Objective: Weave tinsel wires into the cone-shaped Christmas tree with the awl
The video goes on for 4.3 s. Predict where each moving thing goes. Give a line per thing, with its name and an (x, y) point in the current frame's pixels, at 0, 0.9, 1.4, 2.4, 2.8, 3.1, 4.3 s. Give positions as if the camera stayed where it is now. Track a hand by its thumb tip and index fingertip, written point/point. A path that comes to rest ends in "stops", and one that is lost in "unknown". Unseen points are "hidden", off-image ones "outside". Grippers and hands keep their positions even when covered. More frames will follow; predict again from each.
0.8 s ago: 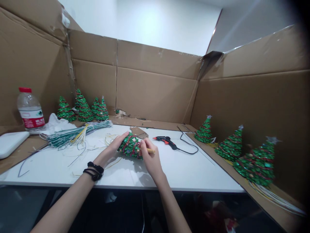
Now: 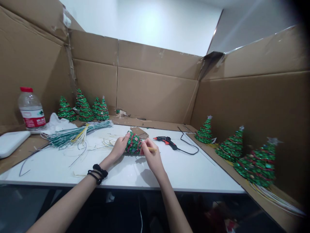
green tinsel Christmas tree: (134, 145) (135, 144) (130, 139) (134, 145) (132, 146) (132, 146) (134, 146)
wooden-handled awl: (151, 149) (160, 150) (194, 164) (175, 156) (143, 148) (140, 150) (149, 146)
left hand: (131, 133)/(127, 145) (132, 133)/(133, 142) (119, 128)/(124, 130) (127, 132)/(130, 137) (131, 133)/(132, 141) (131, 134)/(131, 141) (135, 137)/(138, 143)
right hand: (143, 141)/(144, 150) (151, 138)/(151, 146) (186, 143)/(178, 151) (166, 139)/(162, 151) (134, 149)/(137, 145) (131, 153)/(134, 144) (144, 143)/(143, 143)

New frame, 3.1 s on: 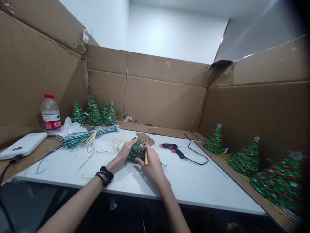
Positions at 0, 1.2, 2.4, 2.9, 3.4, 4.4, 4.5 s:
wooden-handled awl: (146, 156) (156, 152) (152, 153) (152, 153) (156, 153) (159, 159) (162, 161)
left hand: (138, 139)/(137, 147) (142, 142)/(144, 149) (142, 143)/(143, 150) (142, 143)/(143, 149) (141, 142)/(141, 150) unknown
right hand: (138, 158)/(141, 149) (150, 149)/(150, 149) (147, 153)/(146, 151) (146, 153)/(147, 151) (152, 147)/(150, 148) (155, 148)/(153, 153) (157, 149)/(154, 158)

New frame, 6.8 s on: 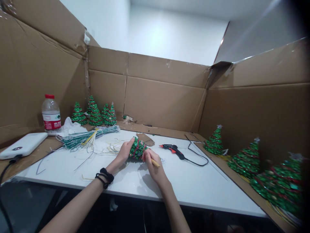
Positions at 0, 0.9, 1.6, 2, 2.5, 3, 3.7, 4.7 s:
wooden-handled awl: (153, 161) (148, 167) (138, 165) (143, 158) (144, 155) stops
right hand: (146, 151)/(145, 161) (141, 155)/(141, 164) (141, 159)/(134, 162) (142, 160)/(142, 155) (143, 155)/(145, 158) stops

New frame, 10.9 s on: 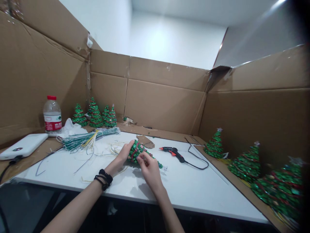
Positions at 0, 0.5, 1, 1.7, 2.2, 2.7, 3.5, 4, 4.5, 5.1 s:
green tinsel Christmas tree: (138, 153) (139, 152) (139, 151) (138, 153) (140, 154) (140, 154) (142, 153) (144, 154) stops
wooden-handled awl: (140, 155) (148, 154) (147, 153) (146, 152) (146, 153) (146, 153) (147, 151) (150, 150) (239, 169) (177, 145)
left hand: (135, 140)/(133, 149) (136, 140)/(137, 149) (134, 140)/(131, 149) (129, 138)/(131, 146) (138, 144)/(141, 145) (139, 145)/(140, 147) (136, 146)/(137, 149) (136, 146)/(137, 149) unknown
right hand: (139, 157)/(139, 162) (147, 155)/(148, 156) (147, 153)/(145, 157) (147, 154)/(144, 156) (147, 154)/(143, 155) (147, 154)/(144, 154) (151, 154)/(146, 152) (155, 153)/(149, 153) (212, 155)/(210, 161) (175, 151)/(174, 140)

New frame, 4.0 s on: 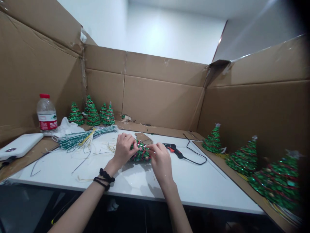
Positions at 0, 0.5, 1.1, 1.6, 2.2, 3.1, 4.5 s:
green tinsel Christmas tree: (141, 151) (141, 153) (141, 153) (139, 152) (136, 150) (134, 152) (134, 152)
wooden-handled awl: (147, 147) (237, 164) (174, 141) (170, 151) (154, 161) (152, 163) (153, 165)
right hand: (153, 150)/(146, 150) (209, 151)/(207, 157) (173, 147)/(171, 136) (162, 145)/(163, 145) (147, 154)/(143, 160) (145, 157)/(144, 163) (146, 158)/(145, 165)

